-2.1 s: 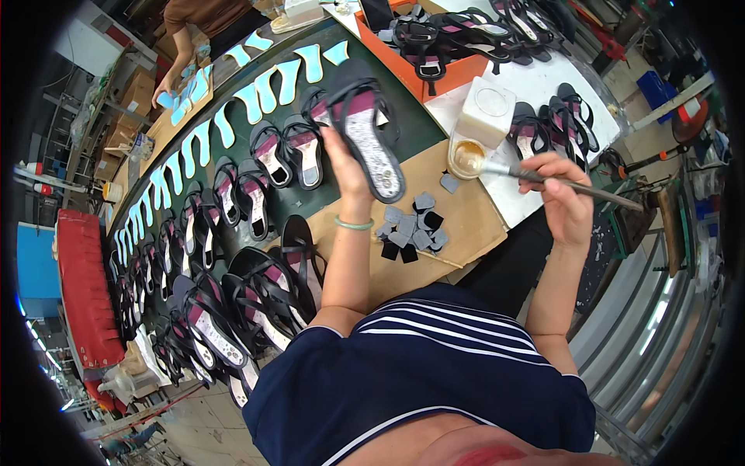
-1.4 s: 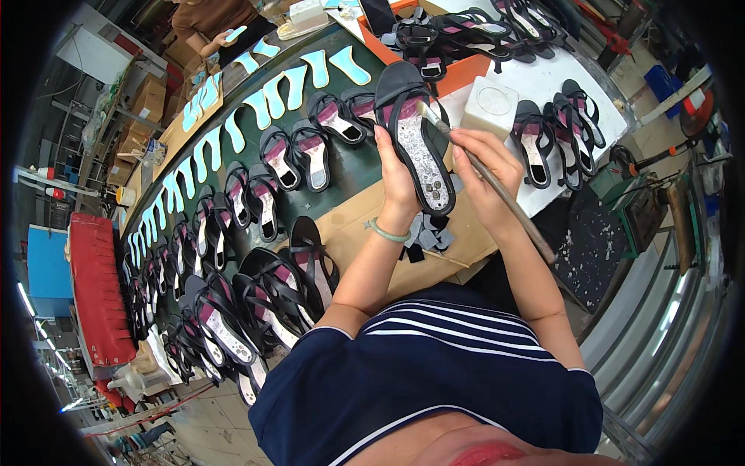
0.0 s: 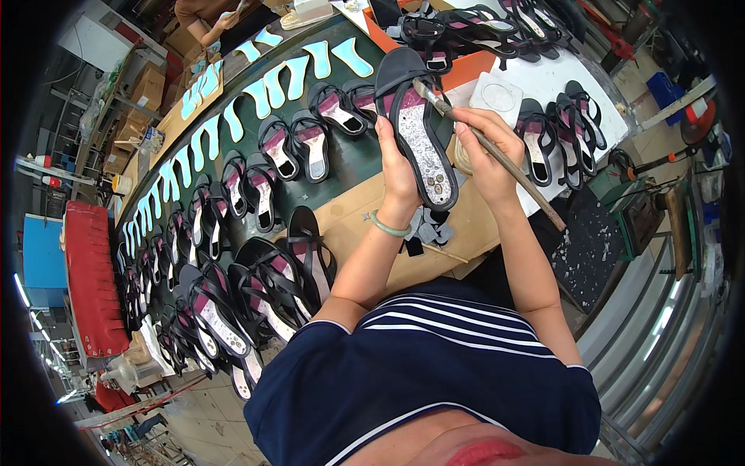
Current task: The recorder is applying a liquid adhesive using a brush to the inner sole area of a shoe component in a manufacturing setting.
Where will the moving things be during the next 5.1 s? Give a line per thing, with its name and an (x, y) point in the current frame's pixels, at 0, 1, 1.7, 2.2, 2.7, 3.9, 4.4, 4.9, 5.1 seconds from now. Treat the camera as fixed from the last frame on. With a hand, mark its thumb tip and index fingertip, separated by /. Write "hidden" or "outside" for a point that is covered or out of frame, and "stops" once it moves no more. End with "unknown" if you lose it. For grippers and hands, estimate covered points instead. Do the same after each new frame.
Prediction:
black strappy sandal with purple and white insole: (417, 130) (414, 133) (414, 135) (416, 132) (409, 128) (388, 115) (381, 116) (375, 122) (380, 118)
long wooden-handled glue brush: (489, 148) (483, 151) (485, 142) (516, 138) (474, 153) (432, 178) (423, 195) (424, 210) (437, 220)
left hand: (378, 117)/(419, 105) (372, 119)/(420, 104) (365, 118)/(423, 105) (363, 117)/(416, 100) (359, 116)/(414, 95) (366, 142)/(386, 121) (367, 158)/(363, 131) (354, 163)/(363, 138) (355, 158)/(355, 125)
right hand: (462, 126)/(458, 113) (444, 132)/(439, 118) (451, 134)/(442, 122) (477, 135)/(469, 122) (445, 131)/(443, 115) (415, 140)/(422, 122) (406, 155)/(414, 145) (409, 168)/(414, 159) (420, 179)/(423, 168)

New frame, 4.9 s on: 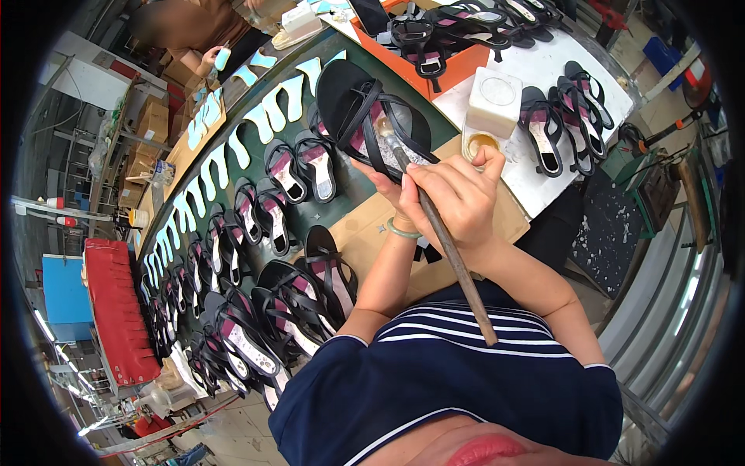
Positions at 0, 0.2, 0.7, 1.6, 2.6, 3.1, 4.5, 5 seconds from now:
black strappy sandal with purple and white insole: (380, 133) (382, 130) (383, 132) (360, 134) (405, 136) (437, 146) (421, 133) (437, 133)
long wooden-handled glue brush: (433, 221) (447, 231) (478, 251) (565, 172) (590, 144) (531, 145) (528, 157) (531, 158)
left hand: (364, 176)/(370, 150) (362, 174)/(359, 139) (348, 165)/(352, 125) (313, 147)/(334, 113) (350, 130)/(398, 114) (376, 125)/(435, 117) (360, 115)/(413, 100) (378, 102)/(437, 101)
right hand: (414, 181)/(416, 172) (425, 191)/(426, 180) (450, 212)/(451, 203) (529, 164)/(524, 154) (618, 162)/(605, 138) (492, 140)/(486, 128) (499, 167)/(489, 161) (511, 183)/(502, 175)

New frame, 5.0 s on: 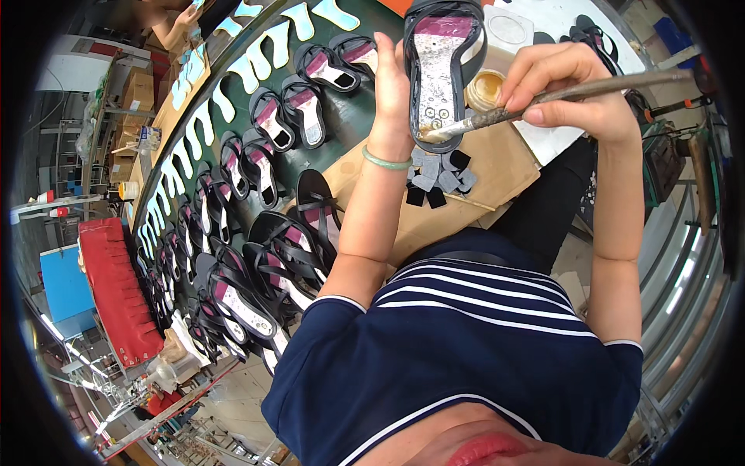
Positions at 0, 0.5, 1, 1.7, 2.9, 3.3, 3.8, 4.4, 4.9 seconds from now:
black strappy sandal with purple and white insole: (439, 68) (478, 95) (526, 118) (521, 118) (383, 55) (304, 74) (355, 66) (417, 65) (411, 58)
long wooden-handled glue brush: (554, 96) (533, 70) (535, 76) (559, 74) (649, 135) (485, 127) (504, 62) (411, 92) (496, 6)
small black and grey heel pad: (475, 116) (475, 116) (475, 116) (475, 116) (475, 116) (471, 113) (451, 90) (412, 143) (444, 49)
left hand: (370, 35)/(439, 34) (456, 13)/(501, 35) (522, 58)/(540, 62) (499, 43)/(536, 78) (314, 53)/(358, 27) (243, 94)/(276, 58) (288, 71)/(337, 43) (347, 46)/(396, 40) (332, 54)/(424, 31)
right hand: (530, 122)/(520, 112) (538, 96)/(517, 90) (547, 102)/(525, 100) (572, 90)/(552, 82) (637, 114)/(624, 133) (474, 129)/(479, 124) (470, 89)/(470, 84) (432, 121)/(404, 117) (460, 43)/(461, 28)

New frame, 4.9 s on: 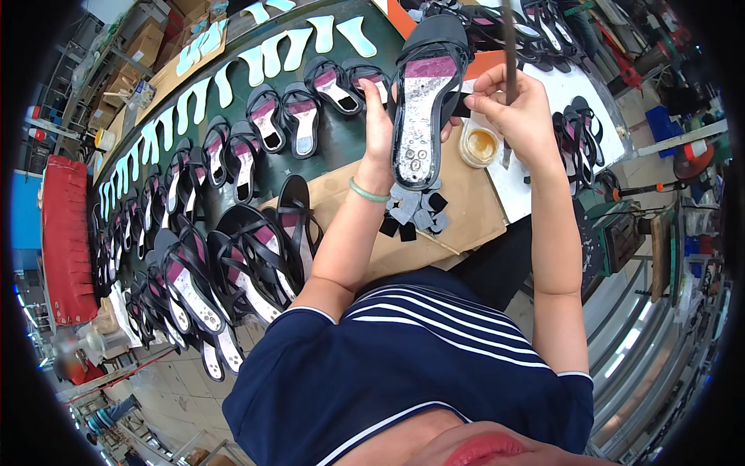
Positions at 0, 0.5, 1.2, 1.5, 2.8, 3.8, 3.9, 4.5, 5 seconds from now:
black strappy sandal with purple and white insole: (424, 103) (432, 119) (440, 116) (410, 101) (457, 84) (468, 83) (469, 83) (477, 75) (480, 72)
long wooden-handled glue brush: (511, 79) (480, 93) (404, 140) (536, 96) (512, 124) (530, 128) (531, 128) (539, 124) (545, 123)
small black and grey heel pad: (460, 105) (444, 161) (416, 173) (406, 156) (455, 146) (470, 144) (471, 144) (480, 138) (484, 137)
left hand: (358, 77)/(443, 82) (373, 76)/(436, 82) (386, 77)/(439, 93) (347, 75)/(413, 72) (429, 104)/(431, 97) (442, 118)/(440, 90) (443, 121)/(440, 90) (452, 130)/(450, 82) (455, 137)/(454, 76)
right hand: (471, 102)/(476, 90) (466, 151)/(457, 142) (427, 151)/(417, 138) (489, 101)/(481, 104) (473, 124)/(461, 138) (489, 119)/(479, 136) (489, 121)/(479, 138) (498, 114)/(487, 127) (504, 112)/(489, 120)

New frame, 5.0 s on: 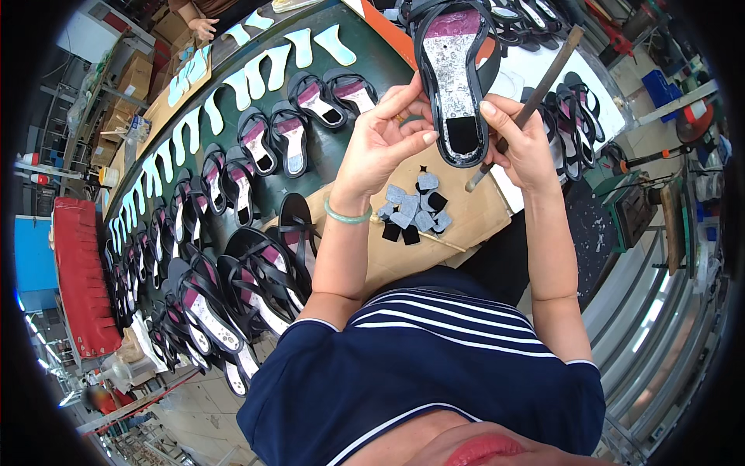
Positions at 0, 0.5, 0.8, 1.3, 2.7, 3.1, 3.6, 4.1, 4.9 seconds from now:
black strappy sandal with purple and white insole: (453, 68) (455, 65) (457, 63) (458, 65) (417, 90) (396, 89) (395, 91) (380, 80) (386, 85)
long wooden-handled glue brush: (527, 110) (532, 109) (535, 110) (530, 110) (486, 120) (622, 287) (603, 311) (451, 198) (360, 184)
small black and grey heel pad: (462, 135) (465, 134) (468, 132) (467, 132) (426, 154) (409, 140) (410, 148) (420, 147) (437, 145)
left hand: (437, 138)/(427, 76) (440, 143)/(430, 74) (444, 147)/(432, 70) (446, 159)/(430, 67) (337, 92)/(416, 72) (329, 97)/(392, 75) (330, 98)/(392, 77) (328, 99)/(389, 75) (334, 109)/(397, 79)
right hand: (483, 105)/(470, 115) (487, 103)/(473, 114) (490, 103)/(477, 112) (491, 101)/(477, 117) (452, 128)/(437, 139) (635, 367)/(626, 380) (608, 379)/(586, 400) (435, 197)/(421, 190) (365, 180)/(369, 162)

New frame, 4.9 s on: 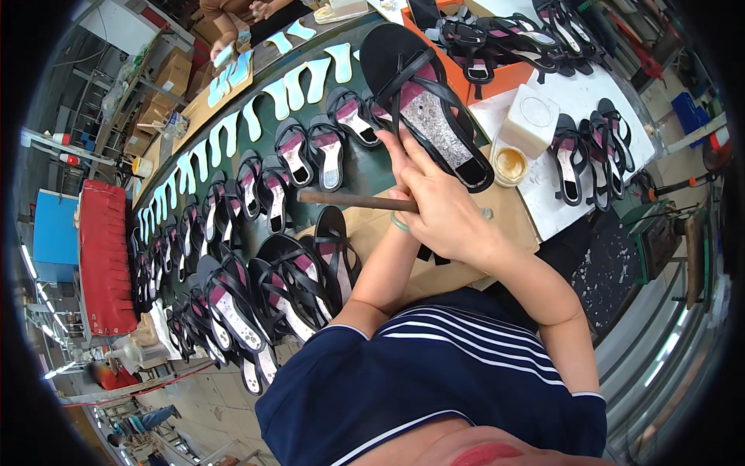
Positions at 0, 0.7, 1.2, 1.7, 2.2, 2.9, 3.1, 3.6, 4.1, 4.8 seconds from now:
black strappy sandal with purple and white insole: (425, 111) (420, 107) (421, 110) (403, 107) (345, 108) (435, 102) stops
long wooden-handled glue brush: (396, 205) (396, 211) (398, 220) (454, 213) (508, 197) (654, 241) (677, 260) (647, 261) (651, 258) (644, 289)
small black and grey heel pad: (470, 172) (464, 168) (465, 169) (452, 156) (380, 137) (454, 121) (442, 113) (440, 118) (440, 118) hidden
left hand: (374, 131)/(435, 106) (369, 136)/(424, 106) (360, 140)/(422, 105) (352, 131)/(400, 94) (300, 119)/(330, 87) (401, 90)/(430, 79) (396, 87)/(419, 78) (407, 91)/(424, 94) (605, 83)/(593, 70) (581, 63)/(568, 56)
right hand: (401, 202)/(405, 185) (398, 204)/(407, 180) (400, 205)/(420, 202) (446, 209)/(461, 215) (492, 206)/(490, 207) (629, 216)/(614, 225) (692, 234)/(670, 226) (679, 260)/(653, 232) (681, 271)/(663, 238) (664, 300)/(656, 280)

